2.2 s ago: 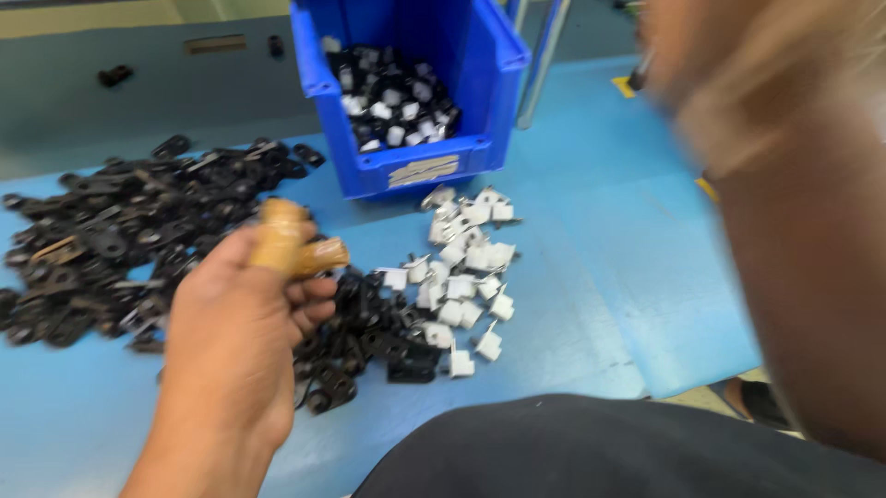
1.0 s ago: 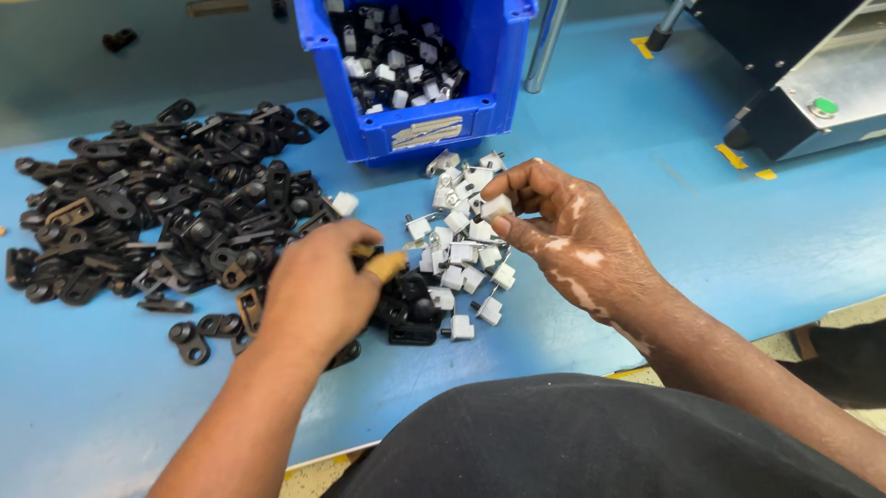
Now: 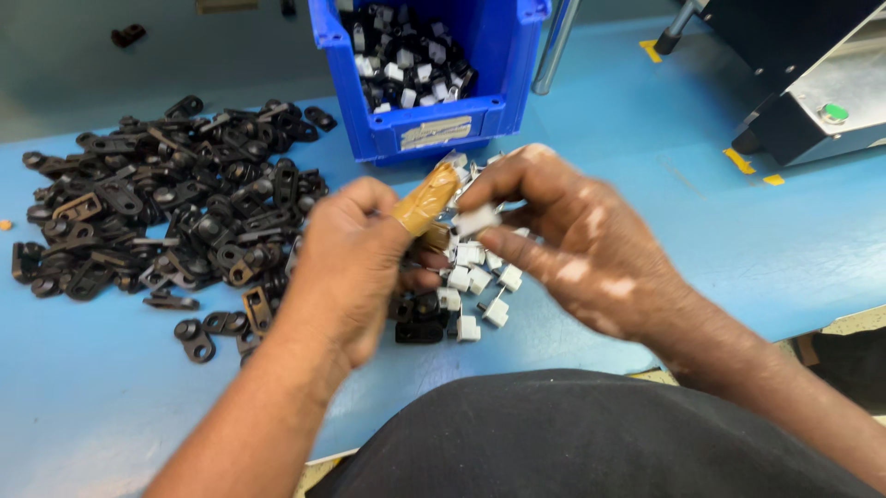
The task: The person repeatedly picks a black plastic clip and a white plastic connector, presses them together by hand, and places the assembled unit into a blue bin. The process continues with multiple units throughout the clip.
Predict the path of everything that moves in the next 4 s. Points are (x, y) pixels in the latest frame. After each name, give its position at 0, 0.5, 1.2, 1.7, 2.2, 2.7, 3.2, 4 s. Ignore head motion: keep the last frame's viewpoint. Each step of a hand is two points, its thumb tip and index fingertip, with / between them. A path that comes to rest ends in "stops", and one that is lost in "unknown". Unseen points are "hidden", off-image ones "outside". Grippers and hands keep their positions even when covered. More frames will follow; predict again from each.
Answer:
white plastic connector: (476, 220) (491, 196) (517, 170) (533, 153) (570, 103) (598, 109) (641, 59) (517, 213)
black plastic clip: (435, 238) (462, 234) (521, 218) (497, 212) (500, 158) (539, 120) (541, 79) (474, 172)
left hand: (433, 197)/(413, 219) (447, 207)/(473, 200) (486, 208)/(490, 168) (488, 149)/(493, 143) (474, 108)/(466, 114) (516, 80)/(500, 60) (503, 52)/(497, 36) (386, 108)/(423, 94)
right hand: (477, 239)/(468, 206) (490, 221)/(493, 184) (520, 186)/(507, 155) (505, 199)/(540, 125) (524, 151)/(580, 85) (543, 149)/(589, 85) (565, 87)/(589, 72) (473, 253)/(540, 161)

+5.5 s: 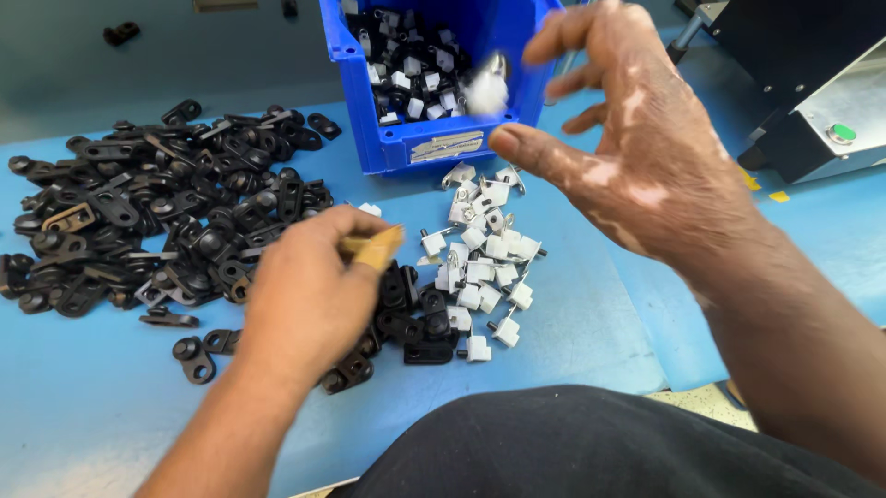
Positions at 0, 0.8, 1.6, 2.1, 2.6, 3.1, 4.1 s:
white plastic connector: hidden (406, 218) (531, 202) (547, 187) (577, 130) (595, 153) (703, 130)
black plastic clip: hidden (337, 245) (477, 199) (498, 206) (580, 207) (536, 218) (591, 138)
left hand: (385, 246)/(381, 235) (306, 254)/(330, 218) (448, 210)/(484, 215) (464, 205)/(501, 192) (537, 192)/(529, 144) (498, 173)/(512, 135) (541, 128)/(513, 97)
right hand: (499, 154)/(517, 104) (404, 230)/(407, 211) (535, 220)/(518, 185) (554, 218)/(548, 168) (588, 164)/(559, 119) (567, 199)/(604, 133) (644, 165)/(660, 141)

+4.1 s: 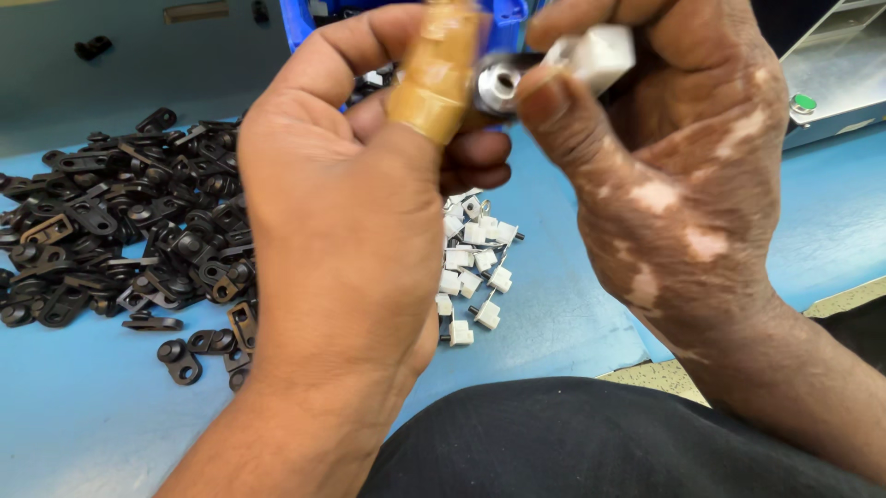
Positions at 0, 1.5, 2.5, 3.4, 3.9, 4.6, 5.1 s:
white plastic connector: (595, 58) (333, 145) (348, 113) hidden hidden hidden hidden
black plastic clip: (504, 80) (327, 91) (335, 114) hidden hidden hidden hidden
white plastic connector: (487, 315) (487, 315) (487, 315) (478, 304) (476, 189) (492, 159) (483, 129)
black plastic clip: hidden hidden hidden (362, 245) (419, 214) (472, 185) (462, 172)
left hand: (456, 73)/(438, 53) (271, 131)/(265, 96) (302, 109)/(338, 101) (339, 230)/(336, 220) (381, 210)/(410, 194) (436, 167)/(467, 172) (440, 176)/(441, 97)
right hand: (542, 94)/(567, 78) (301, 213)/(345, 88) (317, 180)/(357, 96) (479, 323)/(474, 298) (476, 209)/(463, 181) (508, 179)/(488, 141) (490, 176)/(490, 105)

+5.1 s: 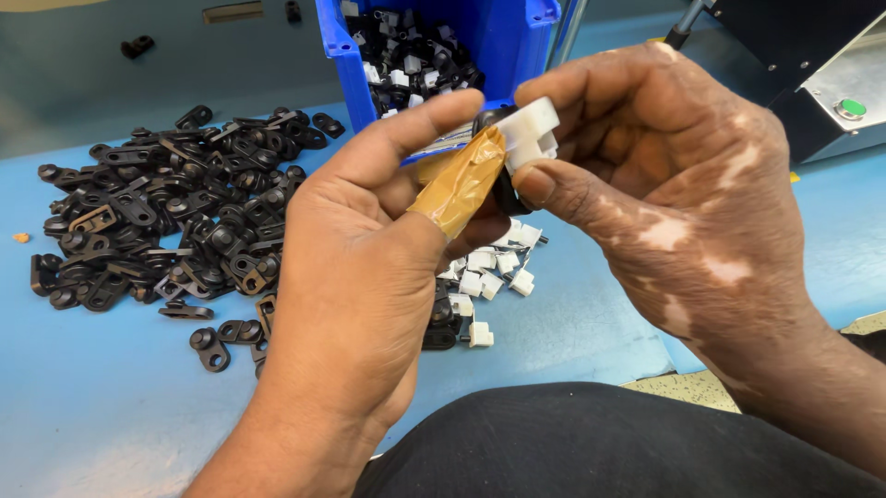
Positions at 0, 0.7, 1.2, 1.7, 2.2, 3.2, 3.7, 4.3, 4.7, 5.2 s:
white plastic connector: (529, 134) (576, 130) (602, 135) (719, 109) (748, 130) (857, 251) (831, 259) (878, 239) (657, 176) hidden
black plastic clip: (504, 177) (514, 200) (543, 186) (615, 119) (684, 107) (797, 195) (854, 239) outside (665, 140) hidden
left hand: (481, 181)/(484, 100) (496, 138)/(495, 112) (519, 154)/(505, 111) (563, 103)/(560, 82) (658, 83)/(630, 51) outside/(885, 143) outside (866, 128)/(841, 134) (600, 110)/(602, 102) (297, 267)/(305, 238)
right hand: (535, 183)/(536, 110) (531, 178)/(602, 87) (570, 176)/(646, 100) (639, 136)/(671, 95) (701, 141)/(732, 91) (827, 273)/outside (792, 282)/outside (853, 284)/outside (641, 241)/(752, 95) (547, 87)/outside

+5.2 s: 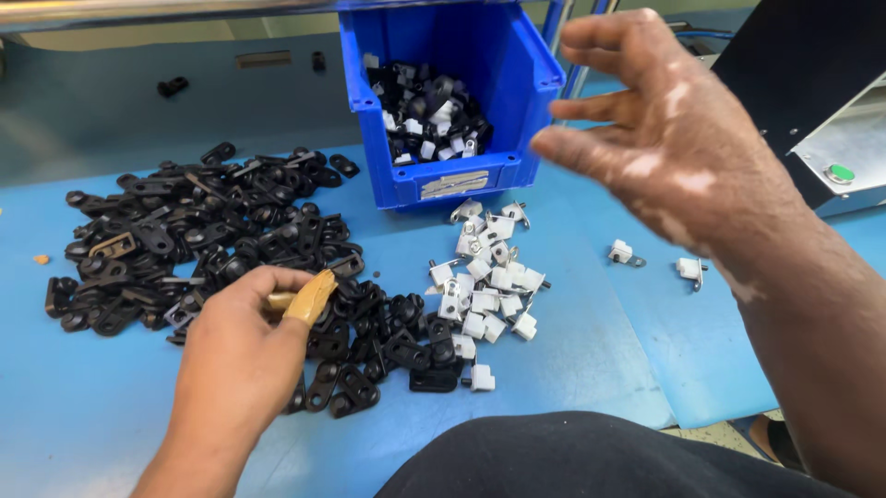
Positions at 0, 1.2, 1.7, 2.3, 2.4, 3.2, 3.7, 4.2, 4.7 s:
white plastic connector: (622, 252) (591, 281) (536, 249) (537, 217) (534, 216) (621, 214) (636, 218) (471, 211) (317, 294)
black plastic clip: hidden (476, 289) (500, 254) (524, 250) (520, 259) (571, 237) (565, 219) hidden hidden
left hand: (308, 307)/(317, 279) (455, 275)/(473, 258) (482, 261)/(515, 264) (519, 256)/(515, 203) (500, 252)/(490, 200) (558, 204)/(550, 200) (526, 184)/(525, 182) (385, 186)/(369, 136) (177, 294)/(175, 227)
right hand: (552, 158)/(578, 60) (590, 293)/(579, 270) (551, 265)/(545, 226) (542, 248)/(544, 217) (538, 258)/(537, 197) (591, 244)/(656, 169) (567, 243)/(594, 212) (423, 252)/(440, 196) (246, 331)/(265, 279)

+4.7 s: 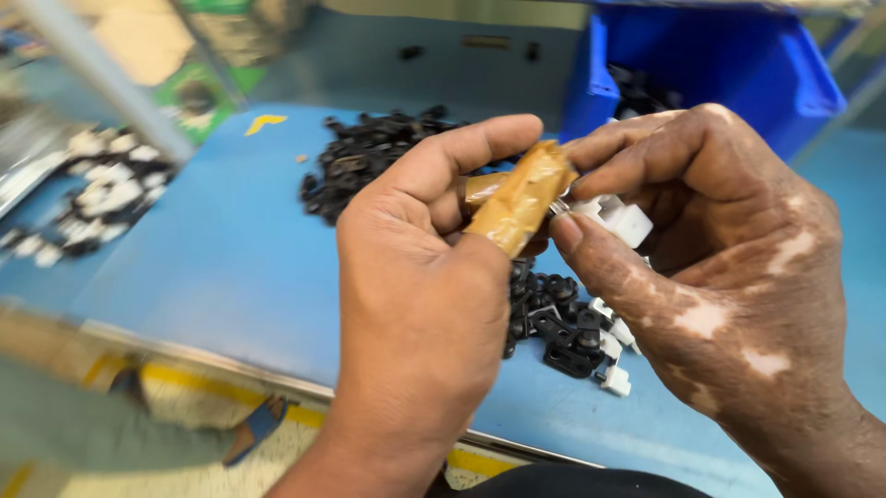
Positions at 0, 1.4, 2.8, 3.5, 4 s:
white plastic connector: (617, 221) (420, 294) (464, 427) (572, 324) (759, 256)
black plastic clip: hidden (400, 315) (442, 388) (586, 278) (735, 226)
left hand: (533, 183)/(533, 137) (385, 255)/(359, 212) (391, 382)/(381, 334) (521, 283)/(494, 234) (672, 200)/(648, 179)
right hand: (562, 229)/(593, 194) (405, 345)/(418, 174) (481, 484)/(458, 293) (584, 418)/(615, 178) (759, 328)/(804, 144)

